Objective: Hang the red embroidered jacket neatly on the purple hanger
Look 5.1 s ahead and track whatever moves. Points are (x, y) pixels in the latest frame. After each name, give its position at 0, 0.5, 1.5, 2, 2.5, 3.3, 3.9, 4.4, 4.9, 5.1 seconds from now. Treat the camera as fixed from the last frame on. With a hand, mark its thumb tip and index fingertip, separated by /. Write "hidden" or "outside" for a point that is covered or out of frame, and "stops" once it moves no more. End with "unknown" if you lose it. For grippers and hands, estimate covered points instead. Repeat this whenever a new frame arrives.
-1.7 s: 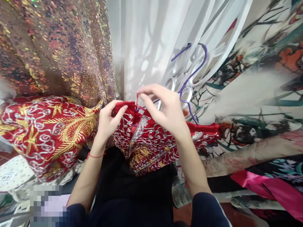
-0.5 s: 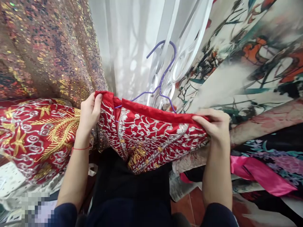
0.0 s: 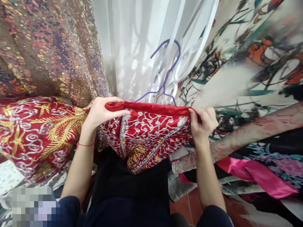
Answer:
red embroidered skirt: (144, 132) (147, 129) (150, 131) (150, 131) stops
left hand: (128, 114)/(123, 107) (126, 101)/(123, 102) (126, 107)/(124, 107) (126, 108)/(124, 107) (127, 109)/(124, 107) (127, 109)/(125, 108) (128, 110)/(126, 108) (110, 113)/(102, 104) (121, 134)/(120, 141) (122, 140)/(124, 146)
right hand: (190, 111)/(189, 111) (174, 122)/(170, 124) (118, 139)/(119, 142) (119, 138)/(119, 140) (120, 136)/(119, 138) (119, 137)/(118, 138) (119, 135)/(119, 137) (121, 134)/(119, 138) (122, 131)/(120, 137) (121, 126)/(119, 131)

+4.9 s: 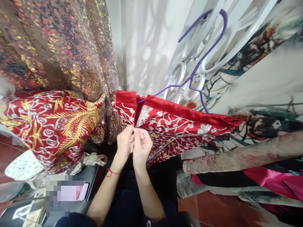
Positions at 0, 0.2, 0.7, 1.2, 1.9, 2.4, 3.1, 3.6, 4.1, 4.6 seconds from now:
red embroidered skirt: (168, 129) (168, 131) (165, 125) (162, 129) (165, 121) (158, 127) (164, 130) stops
left hand: (133, 130)/(131, 138) (133, 136)/(135, 142) (130, 127)/(129, 127) (135, 86)/(131, 84) (118, 83)/(122, 89) unknown
right hand: (135, 128)/(133, 134) (135, 124)/(132, 128) (139, 127)/(139, 133) (242, 132)/(232, 119) (270, 108)/(251, 126) (223, 119)/(219, 119) (222, 142)/(221, 144) (128, 125)/(130, 119) (128, 124)/(128, 124) (133, 129)/(134, 127)

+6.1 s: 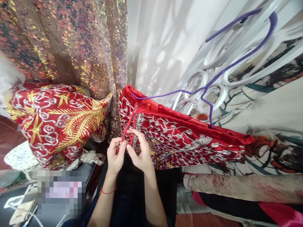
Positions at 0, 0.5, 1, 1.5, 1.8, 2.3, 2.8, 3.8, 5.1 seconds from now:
red embroidered skirt: (173, 139) (172, 139) (167, 141) (176, 141) (171, 142) (179, 143) (176, 142) (167, 149) (163, 145)
left hand: (124, 142)/(124, 142) (118, 132)/(117, 128) (112, 108)/(110, 109) (136, 116)/(135, 111) (133, 115)/(132, 110) (131, 97)/(134, 95) (120, 109)/(124, 110) (138, 132)/(133, 132) (115, 97)/(116, 98)
right hand: (128, 145)/(129, 131) (150, 139)/(152, 130) (200, 159)/(202, 158) (151, 134)/(148, 128) (133, 117)/(130, 117) (147, 110)/(143, 112) (152, 116)/(145, 118) (137, 126)/(129, 124) (160, 115)/(155, 113)

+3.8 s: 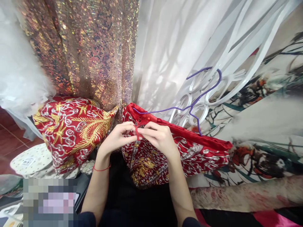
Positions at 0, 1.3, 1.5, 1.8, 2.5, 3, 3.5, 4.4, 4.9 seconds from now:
red embroidered skirt: (166, 154) (162, 152) (163, 152) (163, 154) (162, 150) (160, 147) (146, 162) stops
red and gold embroidered jacket: (75, 131) (75, 131) (75, 131) (75, 131) (75, 131) (75, 131) (75, 131) (69, 102) (93, 118)
left hand: (142, 137)/(138, 139) (124, 110)/(124, 110) (123, 110)/(123, 110) (124, 111)/(123, 110) (123, 108)/(125, 113) (125, 112)/(127, 110) (119, 135)/(123, 131) (62, 135)/(28, 145) (44, 111)/(52, 126)
right hand: (141, 132)/(135, 131) (160, 125)/(155, 124) (161, 125)/(157, 124) (159, 130)/(155, 129) (224, 140)/(220, 150) (196, 140)/(214, 132) (130, 137)/(124, 123) (105, 70)/(94, 53) (117, 95)/(120, 89)

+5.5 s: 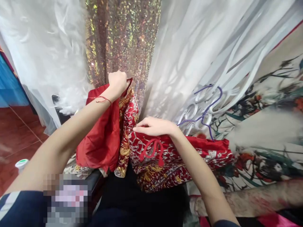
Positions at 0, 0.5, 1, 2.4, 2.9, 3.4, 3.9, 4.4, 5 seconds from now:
red embroidered skirt: (166, 159) (169, 158) (184, 155) (184, 155) (184, 155) (184, 155) (184, 155) (184, 155) (179, 154)
red and gold embroidered jacket: (108, 129) (126, 133) (129, 128) (140, 124) (146, 137) (151, 141) (144, 130) (138, 126) (139, 115)
left hand: (131, 80)/(124, 79) (149, 90)/(143, 88) (133, 112)/(128, 111) (165, 89)/(159, 91) (182, 118)/(170, 122) (178, 122)/(172, 121) (144, 145)/(135, 140) (128, 116)/(121, 112) (138, 94)/(138, 88)
right hand: (133, 127)/(144, 134) (143, 100)/(144, 98) (168, 86)/(168, 87) (214, 120)/(210, 123) (197, 130)/(192, 132) (200, 134)/(205, 141) (198, 136)/(200, 141) (209, 138)/(205, 141) (214, 140)/(210, 137)

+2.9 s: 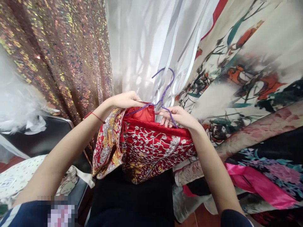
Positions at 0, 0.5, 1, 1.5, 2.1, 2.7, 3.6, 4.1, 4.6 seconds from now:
red embroidered skirt: (154, 146) (154, 146) (154, 146) (154, 146) (149, 143) (149, 144) (152, 140) (153, 145) (157, 151)
red and gold embroidered jacket: (114, 136) (119, 139) (116, 129) (102, 128) (104, 115) (109, 115) (140, 111) (144, 120) (145, 125)
left hand: (146, 108)/(138, 114) (142, 113)/(138, 113) (123, 143)/(112, 141) (89, 118)/(79, 115) (100, 92)/(99, 85) (96, 95)/(97, 93) (132, 109)/(131, 107) (137, 112)/(130, 106) (132, 119)/(118, 113)
right hand: (159, 117)/(158, 119) (163, 120)/(171, 125) (163, 122)/(167, 126) (171, 121)/(170, 124) (176, 122)/(175, 120) (177, 136)/(182, 140) (180, 129)/(181, 132) (174, 136)/(175, 136) (190, 136)/(188, 138)

